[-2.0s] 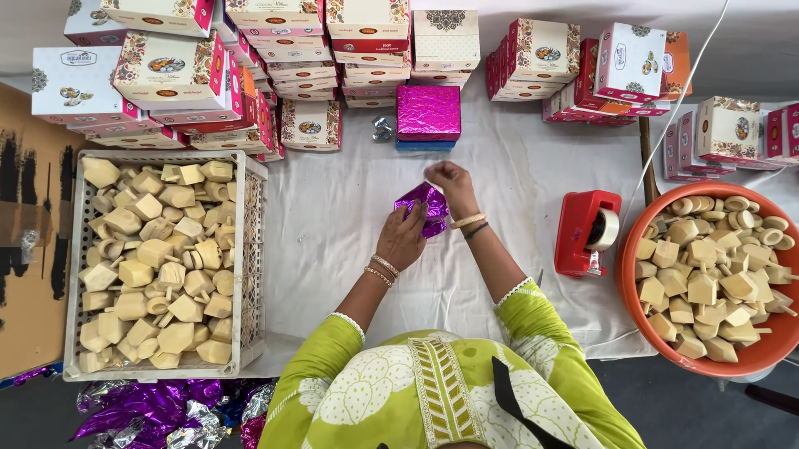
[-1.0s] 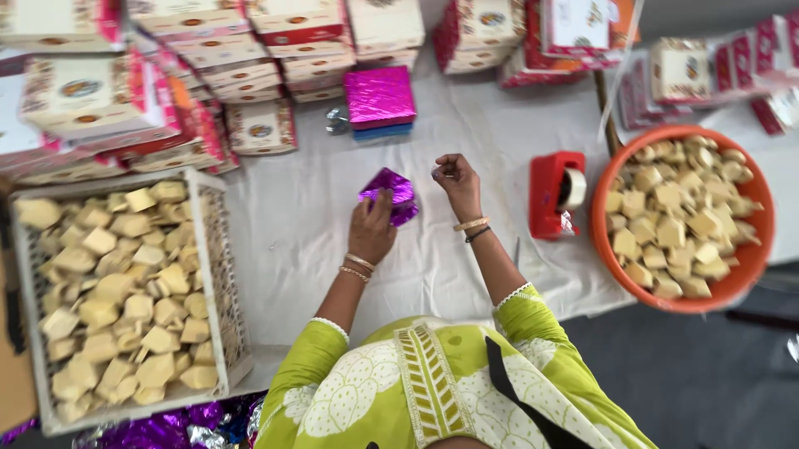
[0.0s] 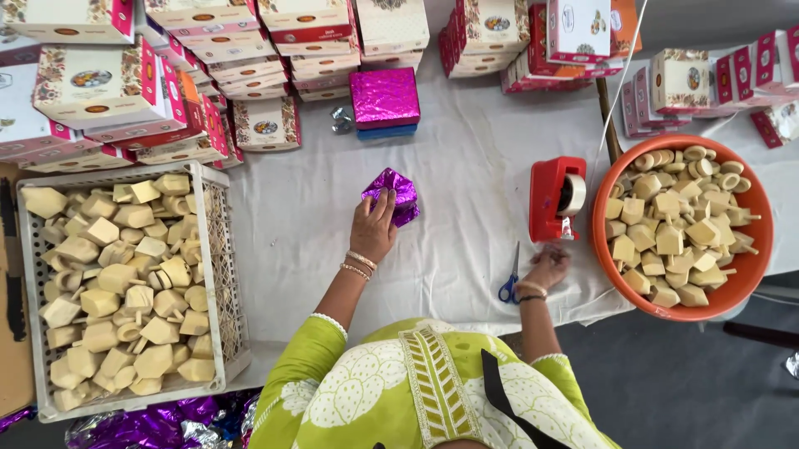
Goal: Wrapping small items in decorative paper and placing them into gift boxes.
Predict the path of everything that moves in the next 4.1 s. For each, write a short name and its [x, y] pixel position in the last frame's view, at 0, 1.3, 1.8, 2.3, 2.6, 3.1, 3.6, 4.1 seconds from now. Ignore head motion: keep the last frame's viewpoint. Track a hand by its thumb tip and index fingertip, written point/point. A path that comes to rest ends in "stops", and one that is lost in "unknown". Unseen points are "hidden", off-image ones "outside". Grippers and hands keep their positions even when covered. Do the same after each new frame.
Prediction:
left hand: [393, 224]/[392, 190] [393, 226]/[392, 194] [392, 223]/[389, 193] [386, 220]/[389, 192] [362, 203]/[362, 189] [375, 190]/[373, 173] [380, 190]/[380, 182] [377, 191]/[382, 184]
right hand: [550, 249]/[557, 246] [389, 185]/[388, 178] [404, 180]/[404, 170] [389, 186]/[392, 168] [387, 188]/[393, 174] [391, 185]/[394, 175] [399, 185]/[392, 176] [399, 189]/[394, 182]

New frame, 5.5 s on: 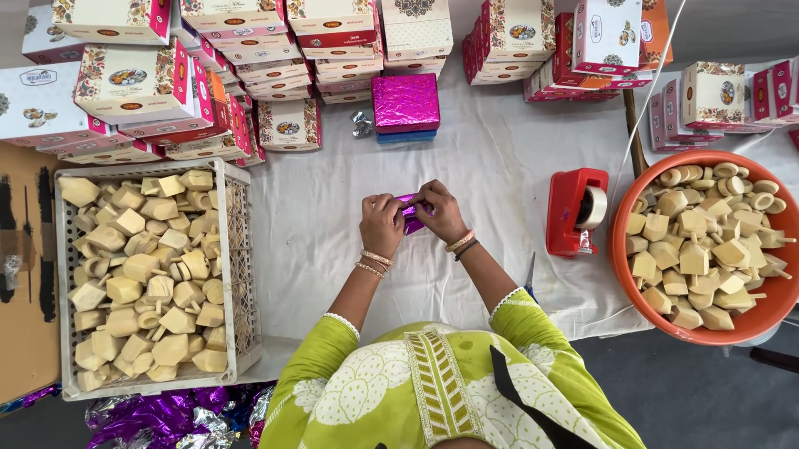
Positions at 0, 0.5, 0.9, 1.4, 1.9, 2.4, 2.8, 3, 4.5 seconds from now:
left hand: [397, 213]/[402, 205] [396, 228]/[398, 210] [401, 222]/[413, 196] [399, 217]/[418, 196] [404, 216]/[422, 192] [410, 215]/[424, 194] [409, 214]/[423, 193] [408, 216]/[423, 194] [402, 221]/[417, 200]
right hand: [417, 205]/[413, 199] [426, 220]/[413, 203] [427, 217]/[416, 204] [550, 251]/[554, 249] [601, 243]/[602, 235] [594, 230]/[593, 234] [592, 241]/[591, 241] [591, 247]/[599, 253] [442, 216]/[445, 214]

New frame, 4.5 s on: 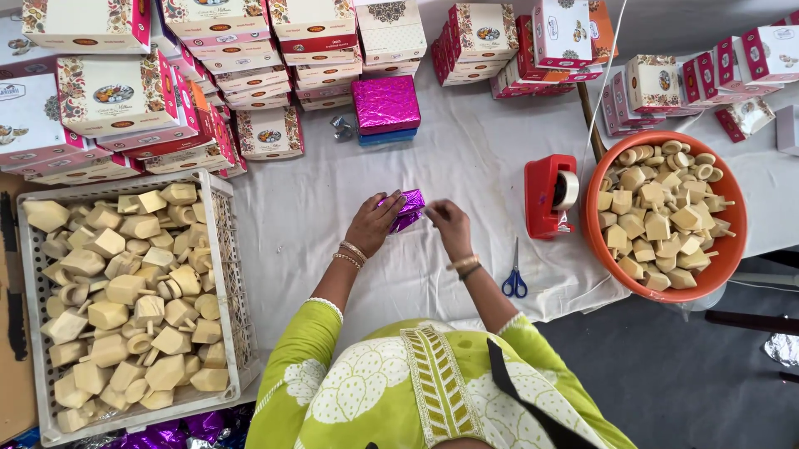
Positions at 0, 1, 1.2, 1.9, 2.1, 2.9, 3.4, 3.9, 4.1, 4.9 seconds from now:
left hand: [389, 219]/[403, 196] [387, 219]/[391, 204] [384, 221]/[389, 206] [386, 212]/[390, 196] [388, 208]/[392, 191] [387, 208]/[391, 193] [386, 208]/[389, 193] stops
right hand: [428, 210]/[430, 208] [415, 194]/[424, 187] [415, 191]/[421, 188] [557, 224]/[561, 226] [576, 228]/[581, 224] [572, 228]/[579, 232] [564, 231]/[563, 234] [561, 234]/[561, 235] [559, 239]/[560, 240] [391, 191]/[396, 190]

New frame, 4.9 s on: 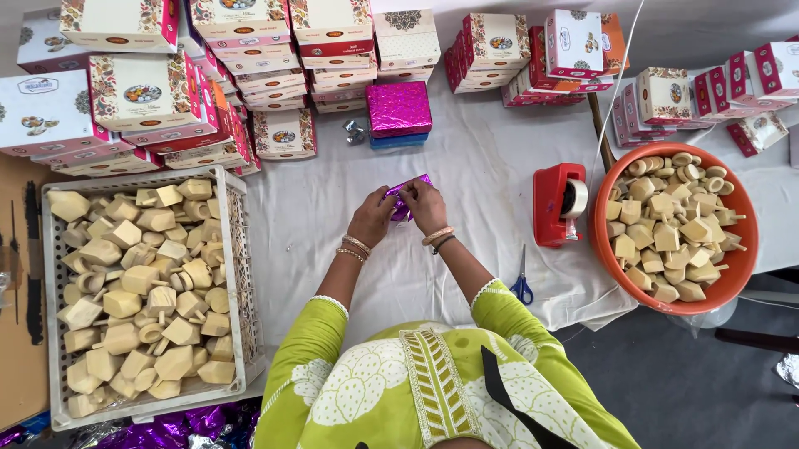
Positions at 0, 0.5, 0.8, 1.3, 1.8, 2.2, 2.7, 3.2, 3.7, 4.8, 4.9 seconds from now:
left hand: [391, 210]/[396, 195] [396, 209]/[400, 186] [396, 201]/[391, 184] [379, 221]/[372, 217] [397, 216]/[380, 179] [399, 203]/[393, 176] [396, 205]/[397, 174] [399, 199]/[395, 177] [400, 191]/[394, 185] [401, 192]/[392, 179] [398, 196]/[386, 185]
right hand: [402, 191]/[406, 190] [407, 188]/[414, 175] [438, 186]/[443, 184] [418, 224]/[425, 200] [423, 216]/[425, 185] [422, 211]/[425, 184] [439, 208]/[432, 193] [436, 200]/[443, 192] [418, 198]/[439, 169] [416, 215]/[406, 200] [416, 211]/[405, 196]

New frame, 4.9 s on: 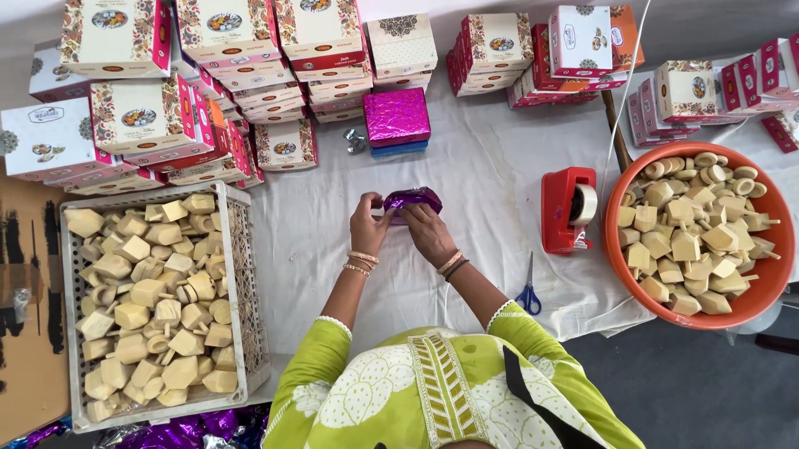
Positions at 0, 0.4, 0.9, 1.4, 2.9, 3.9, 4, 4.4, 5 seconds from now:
left hand: [393, 208]/[381, 197] [389, 193]/[383, 197] [391, 210]/[384, 207] [388, 212]/[391, 204] [393, 226]/[399, 203] [410, 227]/[418, 198] [410, 227]/[417, 198] [410, 229]/[416, 199] [403, 217]/[404, 192]
right hand: [411, 223]/[399, 208] [408, 217]/[399, 203] [405, 213]/[392, 198] [402, 207]/[397, 197] [407, 210]/[400, 200] [431, 206]/[434, 195] [428, 205]/[429, 199] [422, 200]/[430, 195] [424, 202]/[428, 190]

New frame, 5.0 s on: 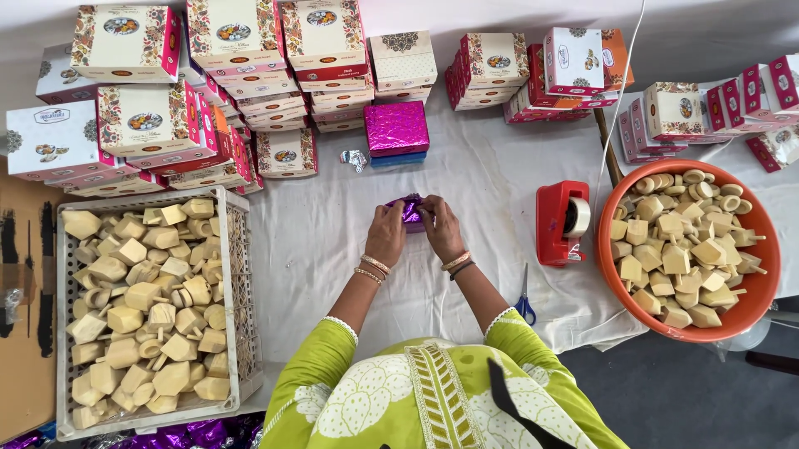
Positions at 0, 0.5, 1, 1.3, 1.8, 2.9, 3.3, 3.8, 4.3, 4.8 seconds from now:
left hand: [402, 225]/[403, 199] [392, 209]/[392, 188] [395, 210]/[398, 195] [395, 207]/[396, 204] [396, 209]/[399, 200] [396, 210]/[401, 207] [396, 222]/[399, 217] [391, 235]/[397, 221] [408, 235]/[419, 212] [401, 231]/[419, 214]
right hand: [422, 210]/[426, 199] [430, 204]/[422, 186] [421, 201]/[419, 185] [420, 201]/[418, 189] [418, 203]/[419, 195] [422, 211]/[419, 206] [423, 220]/[419, 214] [427, 230]/[418, 217] [426, 230]/[422, 218] [444, 233]/[446, 227]

